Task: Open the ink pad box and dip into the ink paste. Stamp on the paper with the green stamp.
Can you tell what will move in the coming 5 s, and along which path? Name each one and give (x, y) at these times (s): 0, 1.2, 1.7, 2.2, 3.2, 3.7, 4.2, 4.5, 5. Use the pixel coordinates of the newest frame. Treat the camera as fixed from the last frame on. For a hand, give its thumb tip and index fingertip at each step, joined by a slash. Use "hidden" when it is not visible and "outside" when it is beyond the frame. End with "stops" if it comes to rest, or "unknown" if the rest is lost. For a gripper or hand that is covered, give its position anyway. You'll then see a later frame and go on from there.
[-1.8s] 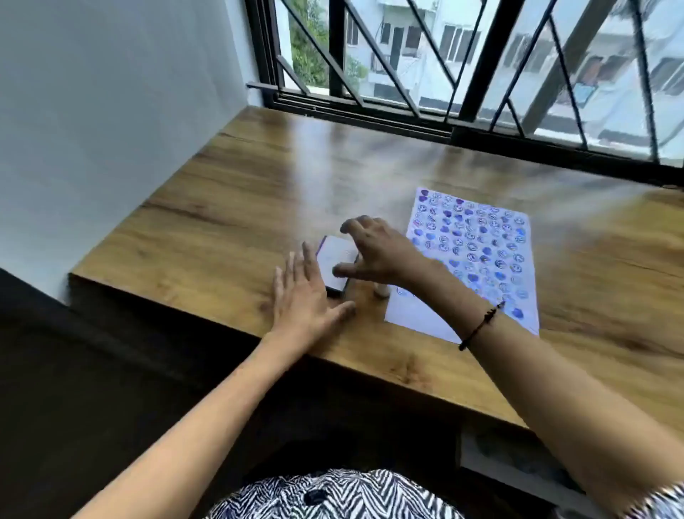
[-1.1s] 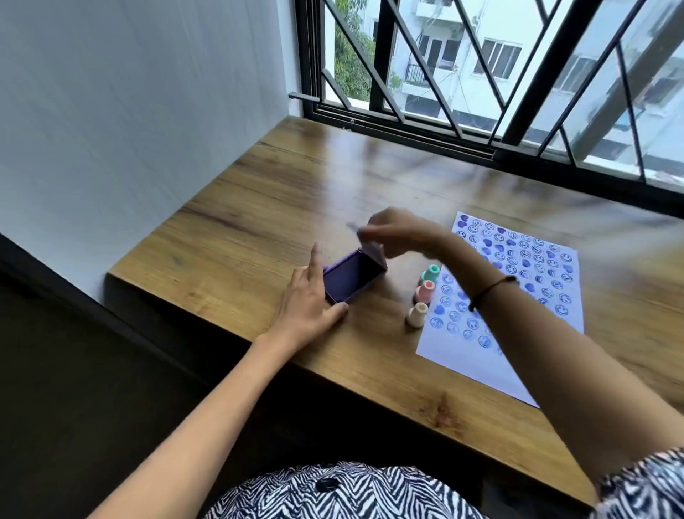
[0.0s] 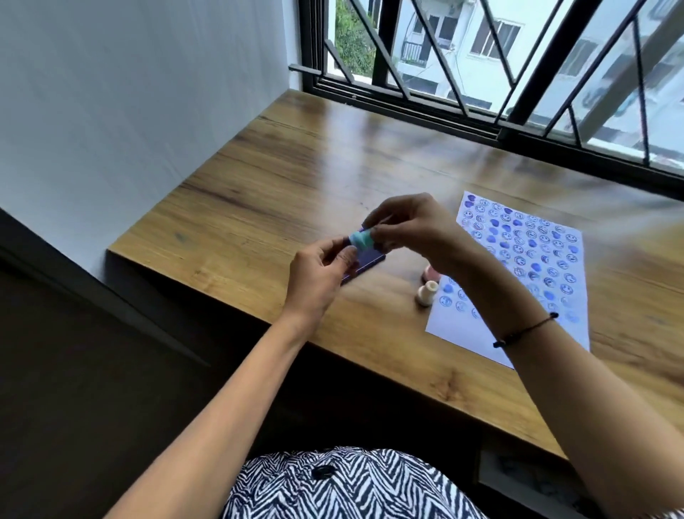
green stamp: (364, 239) (346, 240) (331, 257) (330, 256) (355, 244) (336, 263) (329, 255) (358, 235) (565, 337)
green stamp cap: (355, 241) (317, 251) (311, 252) (310, 251) (313, 251) (313, 252) (314, 251) (306, 250) (522, 370)
left hand: (354, 248)/(357, 231) (318, 252)/(317, 250) (310, 252)/(315, 254) (309, 251)/(315, 253) (309, 252)/(314, 252) (310, 252)/(315, 253) (312, 251)/(315, 253) (307, 247)/(313, 251) (522, 373)/(513, 353)
right hand: (374, 235)/(366, 230) (356, 244)/(350, 236) (334, 259)/(332, 248) (334, 253)/(340, 244) (362, 241)/(366, 239) (340, 261)/(344, 254) (330, 256)/(336, 247) (356, 235)/(357, 229) (564, 337)/(562, 331)

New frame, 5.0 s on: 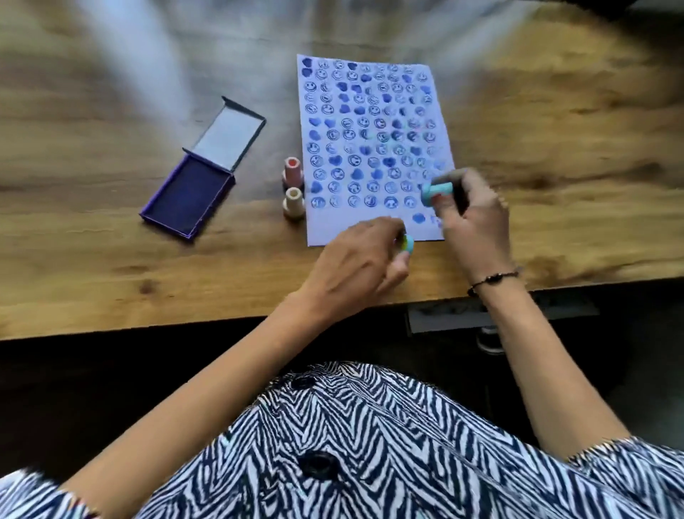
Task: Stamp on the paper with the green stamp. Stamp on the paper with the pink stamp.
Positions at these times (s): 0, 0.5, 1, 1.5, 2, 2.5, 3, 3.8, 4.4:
green stamp: (435, 193) (405, 209) (399, 213) (399, 212) (472, 194) (401, 217) (334, 145) (303, 135) (284, 129)
green stamp cap: (407, 243) (396, 236) (391, 231) (393, 235) (394, 235) (381, 219) (319, 153) hidden hidden
pink stamp: (293, 172) (293, 172) (293, 172) (293, 172) (293, 172) (293, 172) (287, 174) (278, 177) (165, 170)
left hand: (406, 248)/(396, 229) (399, 239)/(386, 226) (396, 232)/(383, 224) (398, 235)/(387, 222) (400, 235)/(387, 224) (382, 222)/(384, 211) (316, 164)/(315, 152) (231, 195)/(231, 185) (146, 188)/(158, 195)
right hand: (436, 192)/(433, 185) (405, 207)/(408, 196) (405, 211)/(401, 205) (408, 208)/(402, 205) (463, 189)/(473, 185) (393, 209)/(397, 210) (331, 142)/(327, 140) (275, 163)/(279, 152) (166, 167)/(157, 160)

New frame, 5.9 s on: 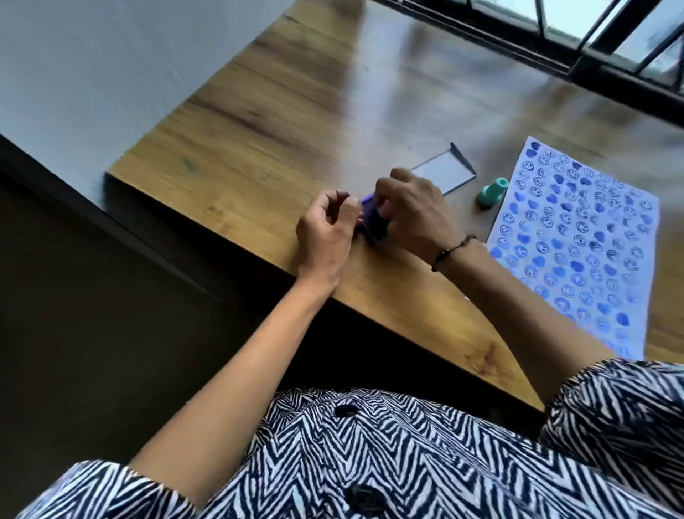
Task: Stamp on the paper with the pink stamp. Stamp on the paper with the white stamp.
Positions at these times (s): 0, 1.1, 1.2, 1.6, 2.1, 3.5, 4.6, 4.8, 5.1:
pink stamp: (384, 210) (562, 316) (560, 314) (548, 313) (548, 313) (521, 240) (493, 211) stops
pink stamp cap: (358, 212) (536, 331) (537, 331) (535, 329) (536, 330) (503, 236) hidden hidden hidden
white stamp: (470, 258) (470, 258) (470, 258) (470, 258) (470, 258) (470, 258) (414, 248) (419, 197) hidden
white stamp cap: hidden hidden hidden hidden hidden hidden (402, 249) (379, 232) (363, 224)
left hand: (352, 195)/(352, 197) (549, 333)/(540, 314) (554, 333)/(541, 313) (552, 330)/(539, 316) (553, 329)/(539, 315) (506, 240)/(504, 223) (401, 244)/(406, 243) (372, 224)/(387, 234) (358, 217)/(365, 221)
right hand: (392, 198)/(380, 199) (566, 313)/(561, 305) (566, 311)/(563, 303) (562, 309)/(560, 302) (559, 309)/(559, 304) (511, 235)/(518, 231) (412, 247)/(407, 236) (422, 196)/(412, 190) (400, 192)/(390, 190)

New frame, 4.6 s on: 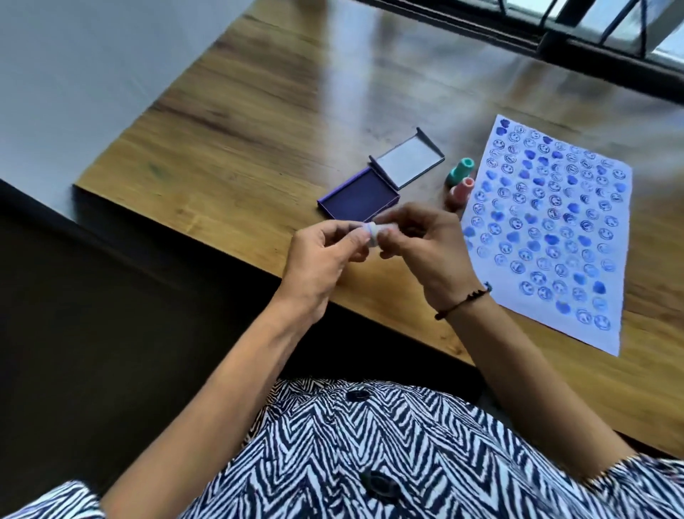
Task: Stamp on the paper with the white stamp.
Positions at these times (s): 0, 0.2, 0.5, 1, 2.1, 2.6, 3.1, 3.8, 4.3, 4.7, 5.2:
white stamp: (382, 233) (379, 181) hidden hidden (500, 241) (538, 276) (512, 274) (512, 274) (629, 263) (585, 281) (533, 254)
white stamp cap: (369, 234) (342, 219) (327, 212) (318, 225) (443, 229) (499, 263) (497, 260) (498, 261) (498, 261) (500, 257) (507, 248)
left hand: (367, 230)/(371, 228) (336, 213)/(348, 219) (321, 206)/(328, 209) (313, 218)/(319, 219) (443, 238)/(451, 230) (497, 267)/(504, 249) (496, 263)/(501, 247) (497, 263)/(500, 248) (498, 264)/(501, 249) (499, 265)/(508, 250) (505, 251)/(516, 240)
right hand: (379, 232)/(372, 222) (382, 180)/(370, 175) (365, 179)/(356, 178) (367, 180)/(359, 177) (486, 239)/(491, 231) (537, 276)/(536, 267) (522, 272)/(518, 260) (524, 275)/(516, 264) (612, 256)/(619, 246) (567, 272)/(583, 268) (518, 245)/(533, 240)

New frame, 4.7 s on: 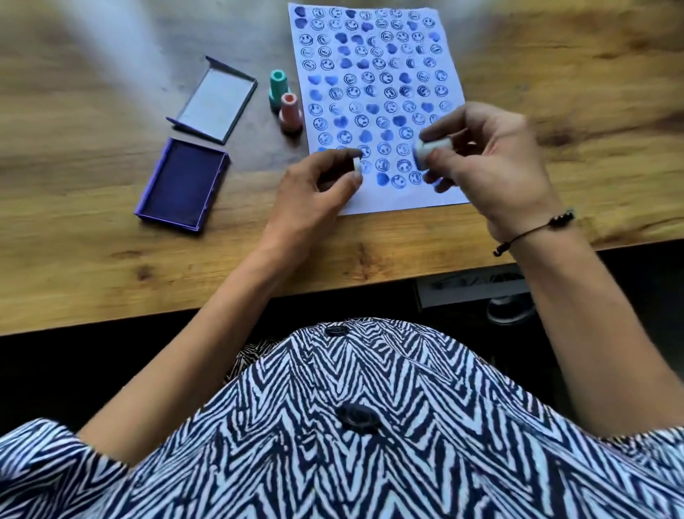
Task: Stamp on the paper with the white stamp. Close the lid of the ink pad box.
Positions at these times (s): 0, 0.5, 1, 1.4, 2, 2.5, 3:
ink pad lid: (215, 102) (215, 102) (215, 102) (219, 86) (181, 26) (108, 124) (184, 196)
white stamp: (432, 151) (374, 149) (311, 141) (270, 150) (275, 147) stops
white stamp cap: (357, 165) (353, 154) (294, 146) hidden hidden hidden hidden
left hand: (359, 173)/(361, 153) (353, 158)/(358, 140) (295, 143)/(304, 142) (227, 103)/(205, 84) (196, 68)/(152, 34) (116, 159)/(60, 122) (124, 151)/(116, 145)
right hand: (417, 150)/(425, 139) (360, 145)/(369, 133) (299, 141)/(302, 133) (270, 135)/(264, 95) outside/(238, 20) (121, 166)/(135, 132) (191, 239)/(195, 165)

